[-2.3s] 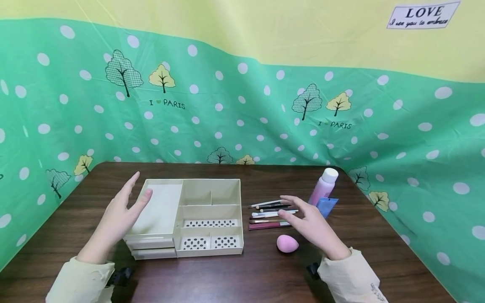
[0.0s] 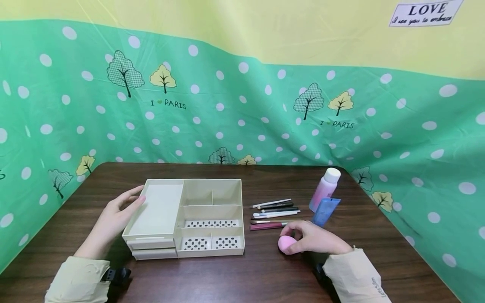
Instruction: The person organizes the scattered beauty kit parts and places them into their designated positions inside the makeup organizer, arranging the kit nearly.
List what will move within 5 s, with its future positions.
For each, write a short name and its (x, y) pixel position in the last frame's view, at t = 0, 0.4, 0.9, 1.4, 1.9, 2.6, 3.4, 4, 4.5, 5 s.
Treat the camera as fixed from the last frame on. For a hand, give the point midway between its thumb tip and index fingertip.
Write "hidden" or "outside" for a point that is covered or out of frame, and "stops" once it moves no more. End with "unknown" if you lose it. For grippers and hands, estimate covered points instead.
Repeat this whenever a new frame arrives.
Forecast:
pink makeup sponge: (287, 244) (285, 240) (276, 234) (256, 228) (240, 222) (211, 226) (196, 236) (195, 241) stops
right hand: (291, 246) (287, 241) (278, 236) (258, 230) (242, 225) (211, 230) (198, 239) (197, 244) (201, 240) (208, 230)

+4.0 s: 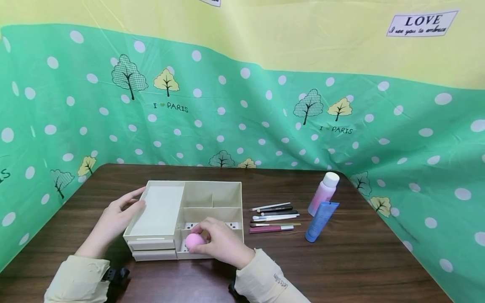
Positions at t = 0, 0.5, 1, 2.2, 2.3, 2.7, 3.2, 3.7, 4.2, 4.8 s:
right hand: (197, 245) (201, 241) (208, 231) (256, 221) (259, 220) (269, 220) (273, 227) (277, 229) (282, 231) (284, 235)

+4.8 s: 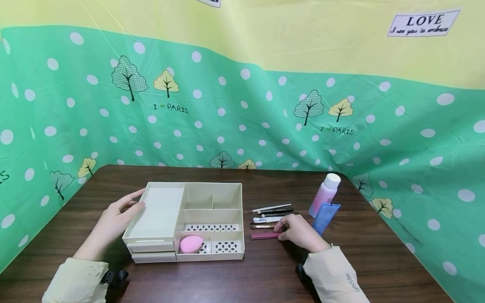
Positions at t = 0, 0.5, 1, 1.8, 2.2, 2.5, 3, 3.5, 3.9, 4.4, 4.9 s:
dark pink makeup pencils: (272, 236) (272, 237) (270, 237) (263, 216) (243, 215) (232, 214) (218, 217) (208, 220) (206, 224) (206, 226) (205, 229)
right hand: (284, 237) (282, 241) (279, 241) (271, 220) (251, 220) (241, 219) (226, 220) (218, 224) stops

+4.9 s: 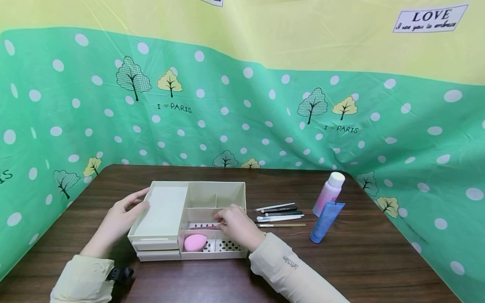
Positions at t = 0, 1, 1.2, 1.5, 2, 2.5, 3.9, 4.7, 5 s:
right hand: (222, 225) (235, 215) (240, 213) (252, 206) (276, 196) (302, 192) (341, 200) (338, 209) (335, 215)

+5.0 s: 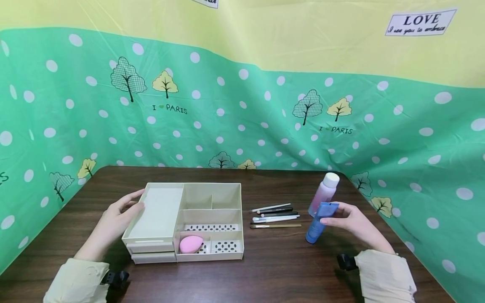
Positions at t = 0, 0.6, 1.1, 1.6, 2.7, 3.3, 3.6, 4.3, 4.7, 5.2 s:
blue cosmetic tube: (321, 221) (319, 220) (309, 210) (290, 195) (250, 185) (227, 180) (217, 178) (206, 181) (203, 186) (201, 190)
right hand: (330, 215) (328, 214) (318, 205) (298, 190) (257, 183) (233, 177) (226, 175) (213, 178) (208, 181) (206, 188)

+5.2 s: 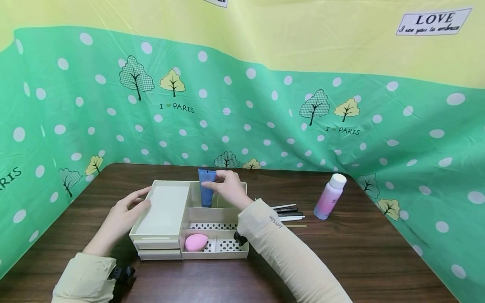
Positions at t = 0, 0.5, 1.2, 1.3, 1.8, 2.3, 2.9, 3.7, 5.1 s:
right hand: (212, 187) (212, 191) (211, 187) (211, 185) (219, 174) (238, 172) (276, 171) (328, 168) (349, 181)

